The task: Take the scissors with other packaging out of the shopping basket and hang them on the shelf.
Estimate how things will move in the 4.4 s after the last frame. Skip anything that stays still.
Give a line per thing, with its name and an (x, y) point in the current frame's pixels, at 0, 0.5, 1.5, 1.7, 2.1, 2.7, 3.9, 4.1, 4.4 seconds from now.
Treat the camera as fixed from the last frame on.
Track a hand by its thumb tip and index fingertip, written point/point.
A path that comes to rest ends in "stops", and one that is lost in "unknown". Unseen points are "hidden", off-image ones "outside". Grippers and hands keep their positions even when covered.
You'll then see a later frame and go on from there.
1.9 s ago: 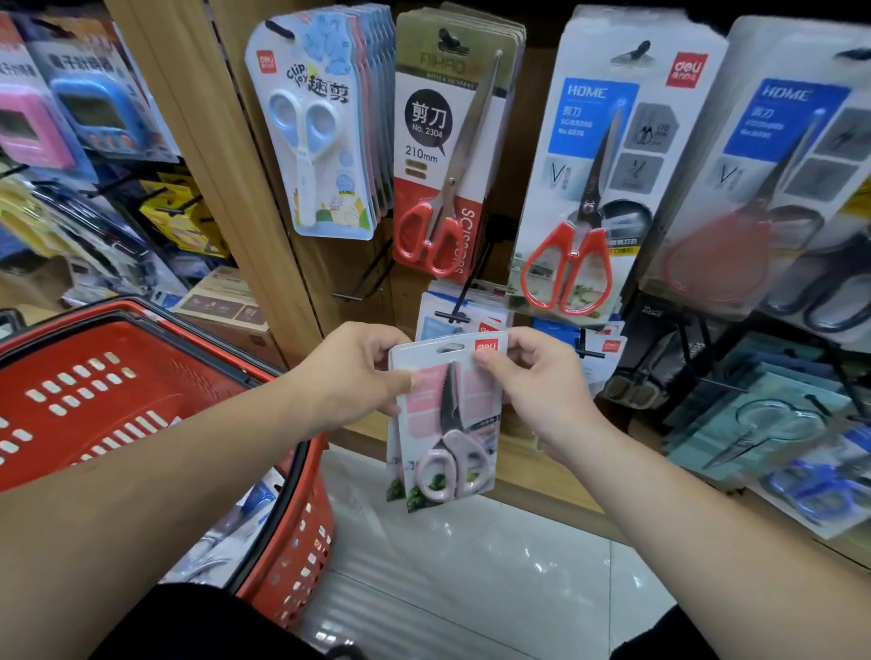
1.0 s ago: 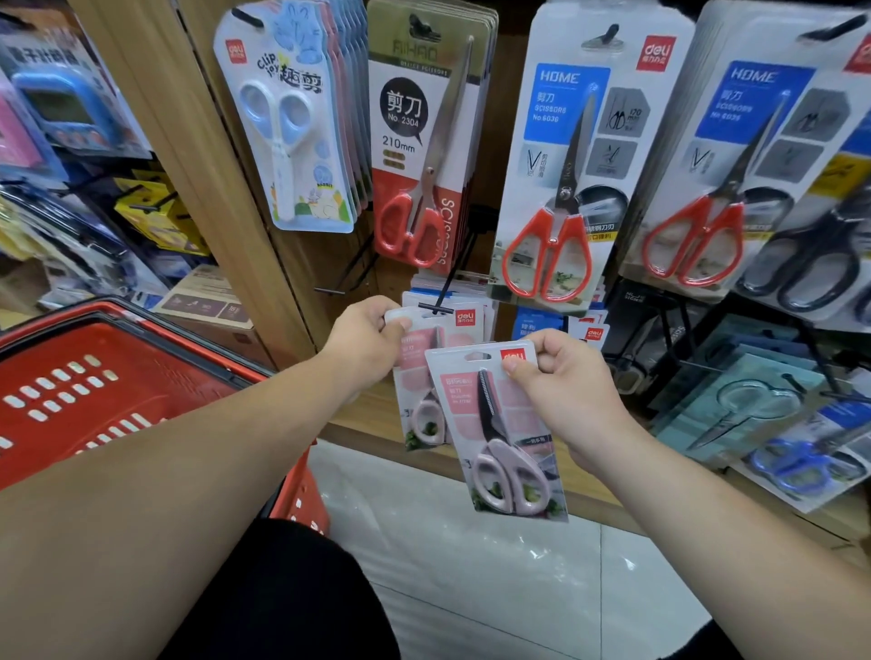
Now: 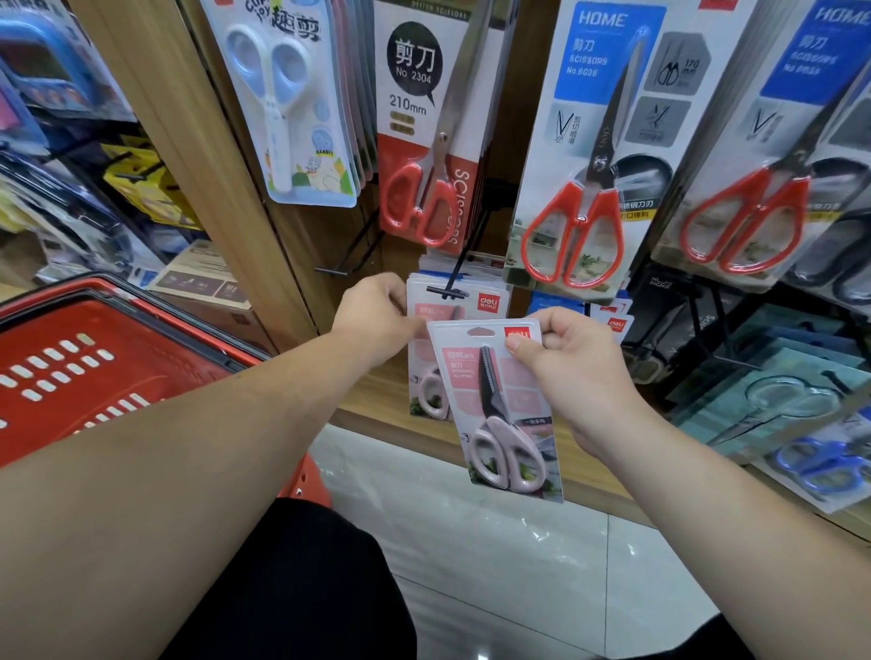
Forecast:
pink scissors in white-pink pack: (435, 347) (446, 308) hidden hidden hidden hidden hidden hidden hidden
pink scissors in white-pink pack: (497, 408) (493, 401) (454, 362) (456, 341) (457, 328) (455, 349) stops
pink scissors in white-gray pack: hidden hidden hidden hidden hidden hidden (176, 467) (176, 467) (166, 488)
pink scissors in white-gray pack: hidden hidden hidden hidden hidden (28, 525) (172, 473) (153, 470) (182, 505)
left hand: (434, 317)/(412, 312) (428, 306)/(418, 301) (425, 284)/(420, 291) (429, 279)/(424, 286) (423, 300)/(417, 277) (170, 480)/(185, 461) (180, 467)/(164, 446) (155, 447)/(158, 422) (240, 502)/(228, 458)
right hand: (511, 333)/(509, 335) (507, 331)/(502, 332) (491, 299)/(487, 307) (475, 309)/(467, 329) (453, 315)/(457, 315) (227, 339)/(253, 382) (199, 455)/(203, 461) (199, 448)/(205, 459) (212, 447)/(220, 456)

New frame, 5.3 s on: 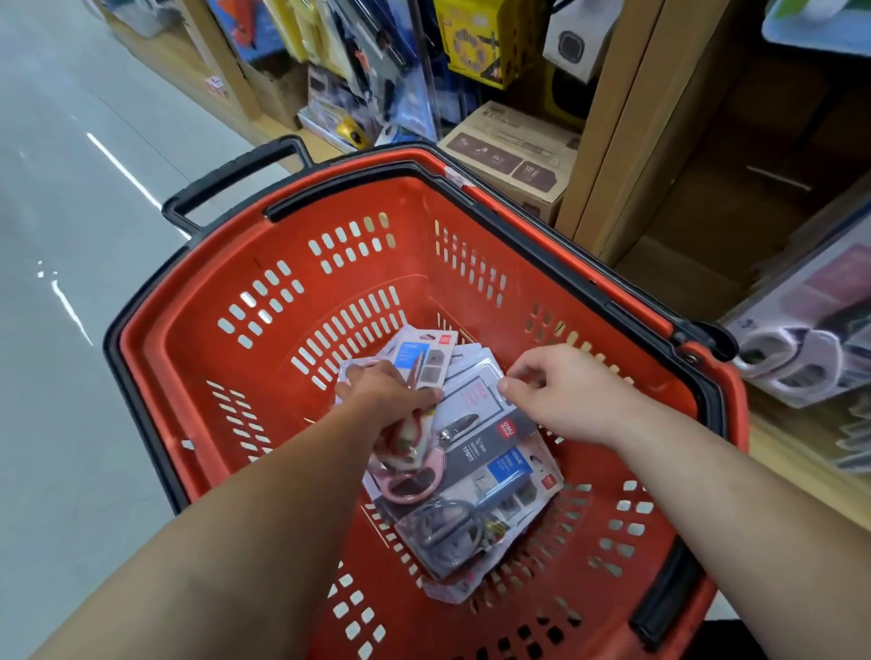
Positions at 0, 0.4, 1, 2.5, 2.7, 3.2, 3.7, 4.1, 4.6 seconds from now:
red scissors in white-blue pack: (415, 388) (434, 394) (526, 393) outside outside outside outside outside outside
pink scissors in white-gray pack: (452, 438) (452, 438) (452, 438) (703, 212) hidden hidden hidden hidden hidden
pink scissors in white-gray pack: hidden hidden (407, 409) (457, 432) outside hidden hidden hidden outside
left hand: (445, 395)/(402, 393) (423, 382)/(422, 355) (432, 385)/(432, 364) (669, 87)/outside unknown
right hand: (497, 378)/(505, 389) (494, 356)/(519, 339) (516, 346)/(518, 332) unknown

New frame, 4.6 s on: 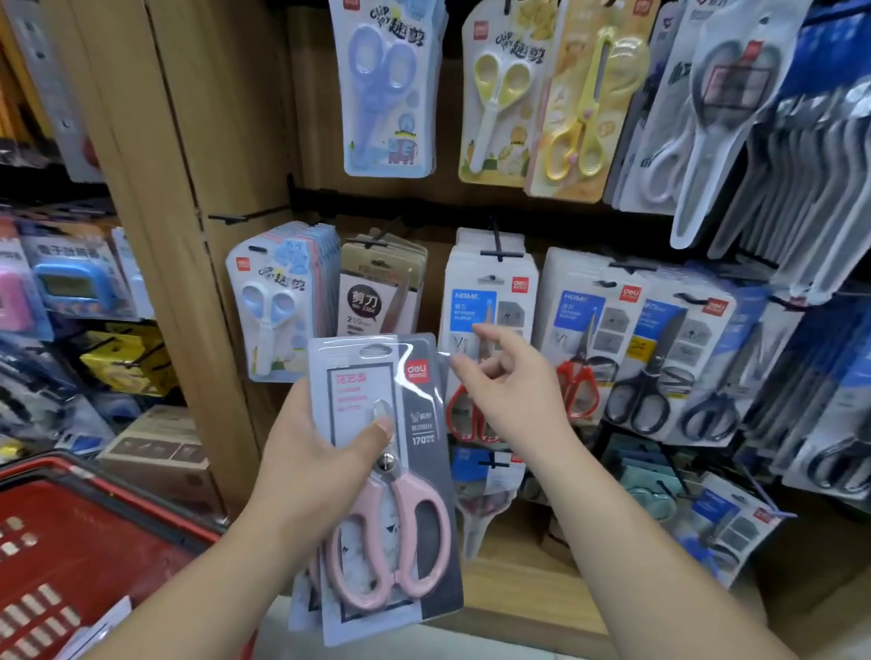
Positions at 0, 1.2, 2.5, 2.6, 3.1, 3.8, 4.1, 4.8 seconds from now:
pink scissors in white-gray pack: (386, 483) (356, 571) (370, 540) (370, 532) (391, 491) (392, 477) (390, 491) (390, 491)
pink scissors in white-gray pack: (305, 592) (410, 541) (419, 503) (419, 501) (423, 443) hidden hidden hidden
left hand: (385, 425)/(363, 383) (355, 532)/(335, 499) (357, 479)/(353, 475) (363, 471)/(358, 467) (375, 455)/(368, 456) (374, 457)/(360, 455) (327, 479)/(322, 461) outside
right hand: (459, 355)/(475, 323) (399, 500)/(408, 506) (422, 449)/(428, 474) (423, 451)/(420, 472) (403, 475)/(400, 456) (392, 479)/(393, 457) (372, 498)/(371, 503) outside

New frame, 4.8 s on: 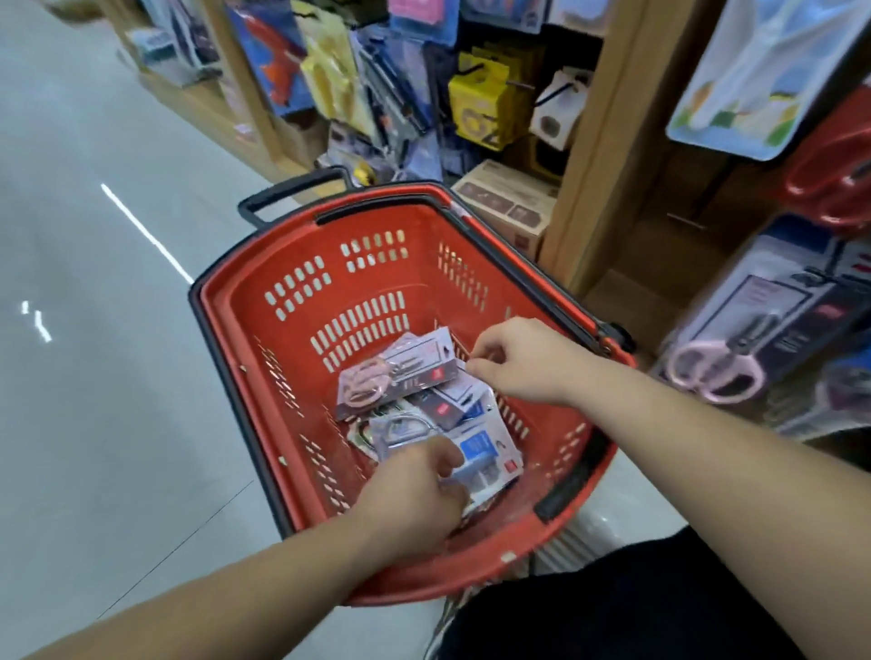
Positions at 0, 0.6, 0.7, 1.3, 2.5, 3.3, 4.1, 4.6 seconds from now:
pink scissors in white-gray pack: (396, 372) (413, 379) (411, 373) (498, 436) (491, 366) (666, 281) outside (829, 429)
pink scissors in white-gray pack: (446, 399) (446, 399) (446, 399) (446, 399) (418, 357) (667, 56) (800, 384) (753, 354)
left hand: (462, 474)/(460, 457) (439, 399)/(415, 372) (430, 389)/(415, 376) (514, 406)/(512, 392) (425, 310)/(433, 328) (570, 100)/(568, 94) (816, 311)/(813, 322) (766, 288)/(768, 297)
right hand: (465, 361)/(475, 374) (476, 371)/(481, 377) (481, 368)/(486, 374) (503, 350)/(502, 368) (504, 316)/(513, 318) (832, 163)/outside outside outside

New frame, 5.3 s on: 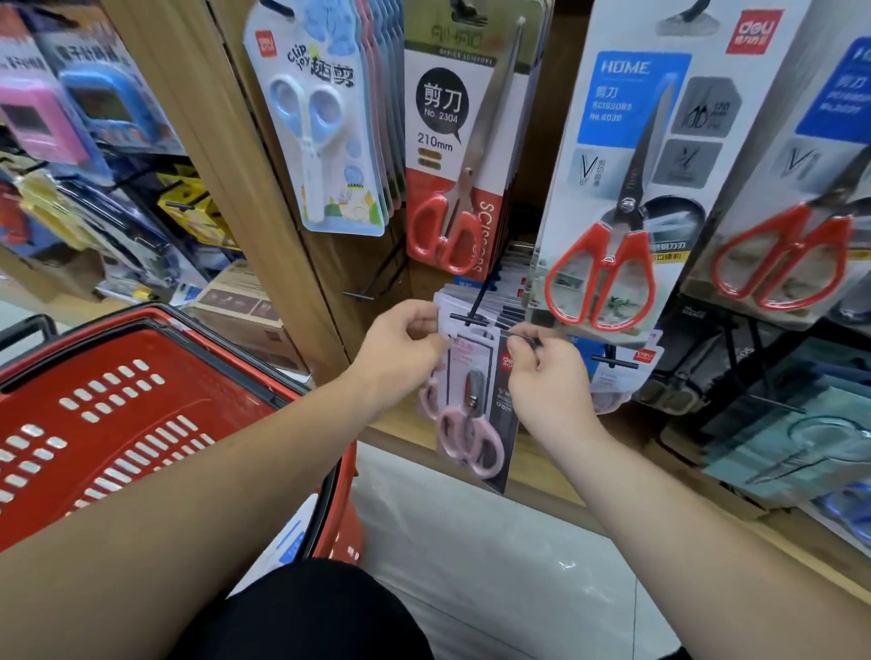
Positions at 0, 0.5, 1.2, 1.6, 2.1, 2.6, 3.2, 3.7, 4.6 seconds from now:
pink scissors in white-gray pack: (476, 401) (467, 382) (473, 370) (478, 360) (467, 368) stops
bunch of gray scissors packs: (283, 547) (283, 547) (283, 547) (283, 547) (283, 547) (283, 547) (288, 615) (262, 609) (210, 427)
left hand: (442, 332)/(446, 320) (447, 315)/(440, 322) (443, 326)/(452, 359) (449, 317)/(466, 353) (303, 361)/(317, 372) (183, 622)/(193, 612) (302, 578)/(281, 530) (280, 546)/(283, 520) (132, 380)/(190, 367)
right hand: (516, 338)/(505, 335) (508, 329)/(519, 345) (478, 341)/(460, 368) (498, 323)/(470, 361) (393, 356)/(419, 412) (150, 524)/(192, 528) (241, 503)/(256, 508) (245, 499)/(252, 493) (181, 412)/(252, 353)

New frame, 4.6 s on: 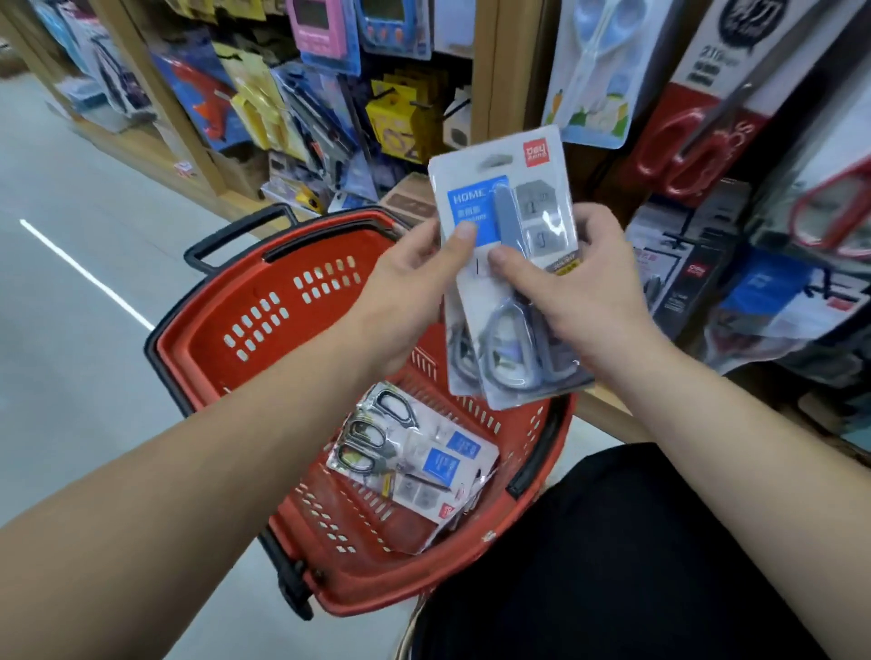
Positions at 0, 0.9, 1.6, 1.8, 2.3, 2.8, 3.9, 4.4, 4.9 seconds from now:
bunch of gray scissors packs: (510, 269) (493, 341) (537, 276) (626, 220) outside outside outside outside (726, 385)
dark scissors in tapered pack: hidden (458, 505) (427, 392) (477, 332) (820, 233) outside (845, 321) (839, 314) outside
left hand: (462, 222)/(484, 225) (491, 492)/(484, 521) (444, 396)/(450, 366) (470, 368)/(475, 308) (674, 269)/(658, 257) (812, 322)/(836, 327) (788, 297)/(800, 286) (771, 298)/(760, 284) (707, 236)/(710, 291)
right hand: (495, 252)/(541, 220) (483, 301)/(502, 265) (534, 250)/(578, 188) (628, 187)/(688, 97) outside outside outside (869, 431)/outside (753, 340)/(796, 301)

